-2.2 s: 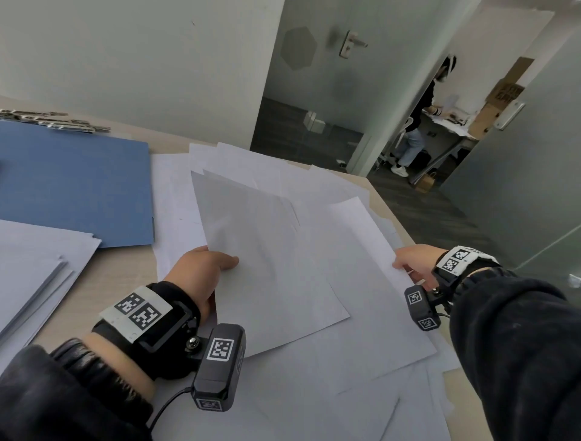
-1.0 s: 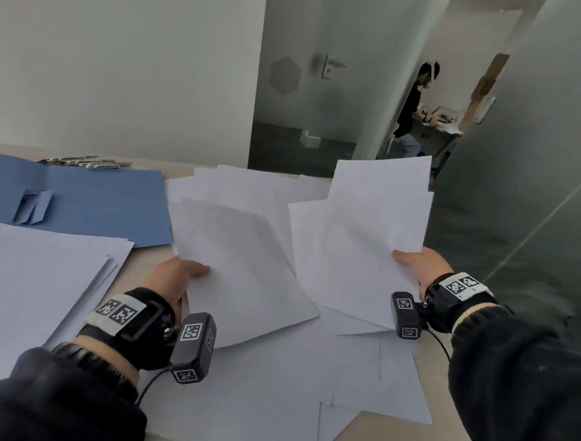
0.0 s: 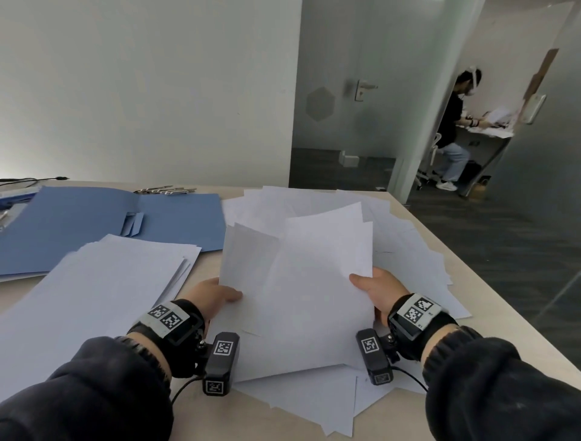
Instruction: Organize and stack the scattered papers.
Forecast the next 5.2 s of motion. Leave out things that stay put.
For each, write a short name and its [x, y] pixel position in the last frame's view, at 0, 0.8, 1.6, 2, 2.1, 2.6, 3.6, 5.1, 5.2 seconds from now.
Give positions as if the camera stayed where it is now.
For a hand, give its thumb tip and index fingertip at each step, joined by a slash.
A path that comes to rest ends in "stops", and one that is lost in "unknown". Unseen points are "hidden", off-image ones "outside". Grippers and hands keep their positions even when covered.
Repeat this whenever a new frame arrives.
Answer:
stack of white paper: [295, 296] [281, 302] [278, 312] [279, 314] [279, 314] [280, 309] [280, 306] [295, 233] [295, 232]
few white paper sheets: hidden hidden [362, 299] [364, 310] [361, 303] [363, 309] [392, 244] hidden hidden
left hand: [235, 302]/[241, 295] [245, 293]/[245, 294] [233, 305]/[235, 300] [233, 305]/[237, 299] [232, 305]/[237, 299] [232, 304]/[235, 299] [237, 292]/[234, 298] [251, 252]/[241, 225] [252, 255]/[239, 225]
right hand: [349, 276]/[346, 273] [321, 282]/[322, 292] [361, 287]/[373, 258] [369, 288]/[375, 281] [372, 288]/[376, 285] [363, 298]/[375, 288] [415, 271]/[412, 264] [326, 259]/[326, 251] [329, 259]/[330, 252]

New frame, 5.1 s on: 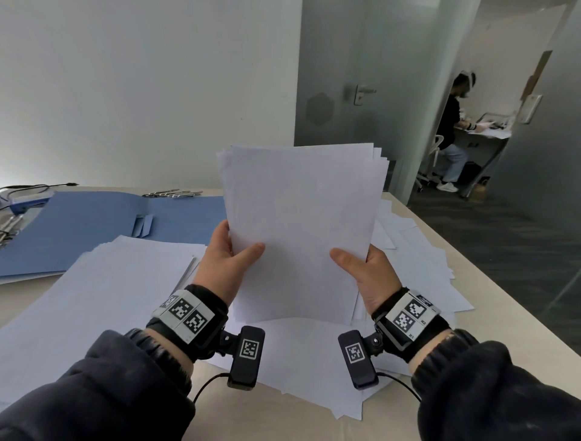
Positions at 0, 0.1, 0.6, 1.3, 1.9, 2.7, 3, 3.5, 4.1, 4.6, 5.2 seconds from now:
stack of white paper: [300, 232] [300, 232] [310, 219] [220, 268] [134, 292] stops
stack of white paper: hidden hidden hidden hidden hidden hidden hidden [308, 212] [292, 206] [269, 228] [275, 246]
left hand: [261, 246]/[251, 221] [262, 249]/[248, 221] [260, 251]/[261, 234] [148, 281]/[154, 264] [32, 305]/[43, 279] [281, 250]/[287, 249] [285, 250]/[289, 249] [286, 253]/[292, 254] [287, 253]/[293, 253] [299, 244]/[262, 232] [251, 274]/[256, 268]
right hand: [332, 252]/[332, 245] [335, 252]/[336, 245] [330, 252]/[333, 248] [254, 275]/[251, 276] [160, 298]/[162, 294] [348, 250]/[347, 254] [326, 243]/[333, 232] [311, 240]/[315, 224] [329, 222]/[331, 224] [318, 253]/[326, 254] [335, 253]/[338, 258]

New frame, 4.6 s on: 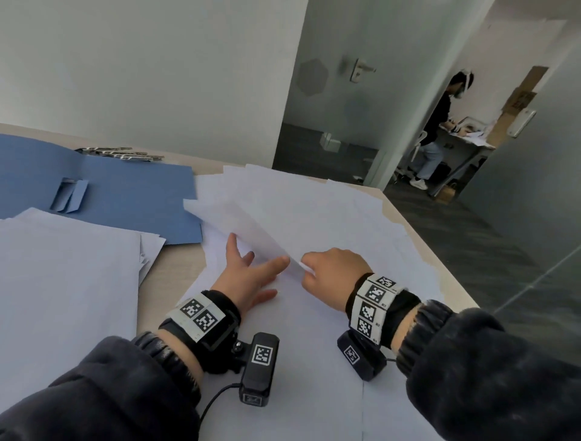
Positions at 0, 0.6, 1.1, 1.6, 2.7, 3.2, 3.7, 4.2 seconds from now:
stack of white paper: [250, 229] [256, 258] [269, 294] [289, 313] [287, 305] [289, 305] [292, 306] [273, 299]
white paper sheet: hidden hidden hidden hidden [364, 282] [361, 273] [425, 247] [435, 231]
left hand: [288, 258]/[238, 230] [220, 294]/[227, 284] [241, 277]/[230, 264] [206, 315]/[220, 308] [233, 333]/[239, 321] [235, 334]/[241, 324] [237, 332]/[236, 326] [235, 329]/[218, 329]
right hand: [308, 269]/[317, 271] [330, 273]/[334, 283] [278, 281]/[274, 286] [340, 295]/[344, 293] [394, 277]/[395, 293] [384, 286]/[393, 295] [486, 277]/[476, 280] [456, 270]/[462, 292]

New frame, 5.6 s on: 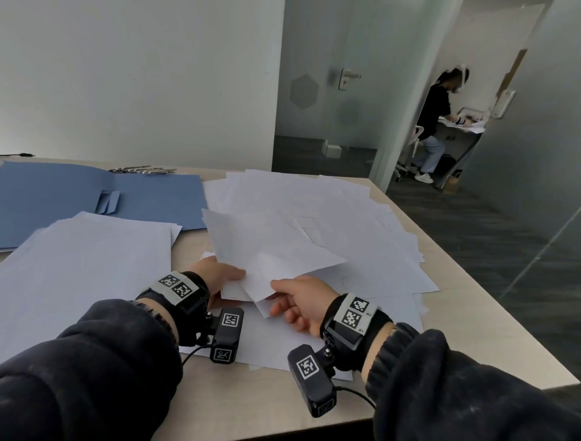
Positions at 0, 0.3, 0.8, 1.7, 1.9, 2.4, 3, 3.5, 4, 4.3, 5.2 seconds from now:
stack of white paper: [271, 250] [255, 246] [250, 252] [248, 255] [248, 256] [269, 259] [270, 265] [268, 275] [266, 259] [270, 188] [255, 210]
few white paper sheets: hidden hidden hidden [359, 237] [380, 217] [285, 259] hidden hidden hidden hidden hidden
left hand: [247, 277]/[241, 270] [214, 273]/[217, 267] [201, 273]/[203, 268] [206, 268]/[200, 264] [200, 266]/[204, 270] [217, 263]/[217, 267] [220, 278]/[223, 274] [225, 280]/[227, 277] [223, 275]/[228, 258] [231, 216]/[228, 204] [199, 236]/[201, 235]
right hand: [274, 283]/[272, 298] [331, 255]/[328, 267] [312, 282]/[317, 254] [420, 243]/[418, 249] [444, 233]/[438, 246] [338, 267]/[335, 266] [327, 266]/[329, 261] [317, 270]/[314, 268] [313, 271]/[315, 265] [311, 229]/[315, 218] [286, 235]/[278, 230]

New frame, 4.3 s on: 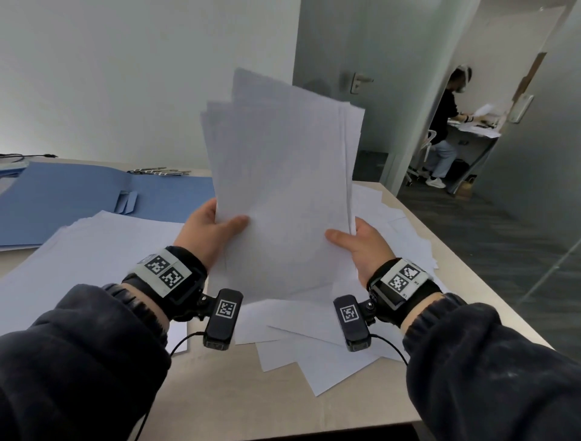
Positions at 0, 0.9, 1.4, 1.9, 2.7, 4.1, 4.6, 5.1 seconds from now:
stack of white paper: [283, 191] [268, 213] [130, 275] [127, 261] stops
stack of white paper: hidden hidden hidden hidden [363, 270] [356, 243] [258, 224] [254, 228]
left hand: [246, 218]/[244, 206] [215, 236]/[217, 236] [43, 283]/[48, 264] [115, 258]/[116, 248] [305, 248]/[308, 248] [335, 232]/[337, 243] [243, 224]/[244, 222] [236, 231]/[229, 223]
right hand: [325, 232]/[328, 221] [300, 238]/[292, 232] [160, 270]/[161, 272] [180, 266]/[182, 267] [397, 258]/[400, 263] [404, 257]/[398, 255] [325, 222]/[331, 213] [304, 230]/[316, 206]

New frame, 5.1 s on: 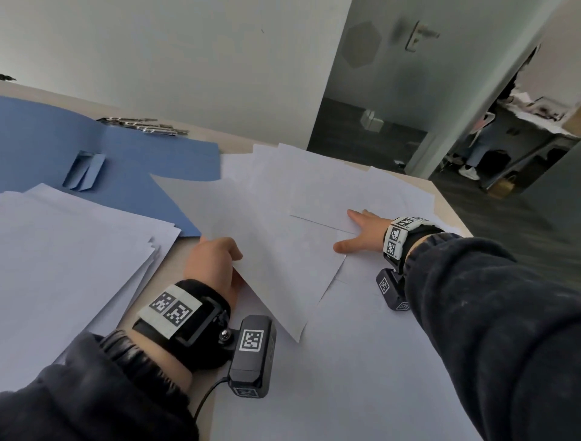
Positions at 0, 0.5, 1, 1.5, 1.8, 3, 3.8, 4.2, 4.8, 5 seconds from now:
stack of white paper: [263, 246] [264, 244] [264, 240] [273, 254] [258, 231] [267, 244] [284, 264] [283, 262] [290, 268] [290, 271]
white paper sheet: [336, 195] [340, 200] [338, 186] [270, 176] [260, 186] hidden hidden hidden hidden hidden
white paper sheet: hidden hidden hidden hidden hidden hidden hidden hidden [398, 187] [350, 197]
left hand: [237, 249]/[228, 234] [237, 256]/[232, 245] [237, 255]/[236, 242] [251, 228]/[263, 236] [261, 237]/[270, 235] [246, 252]/[257, 233] [242, 262]/[255, 235] [247, 262]/[258, 235] [247, 260]/[259, 233] [253, 235]/[254, 227]
right hand: [332, 248]/[351, 209] [340, 234]/[354, 221] [363, 219]/[371, 228] [299, 232]/[305, 235] [272, 231]/[273, 245] [297, 205]/[297, 220] [333, 223]/[356, 224] [336, 235]/[355, 232] [439, 243]/[437, 233] [412, 248]/[408, 239]

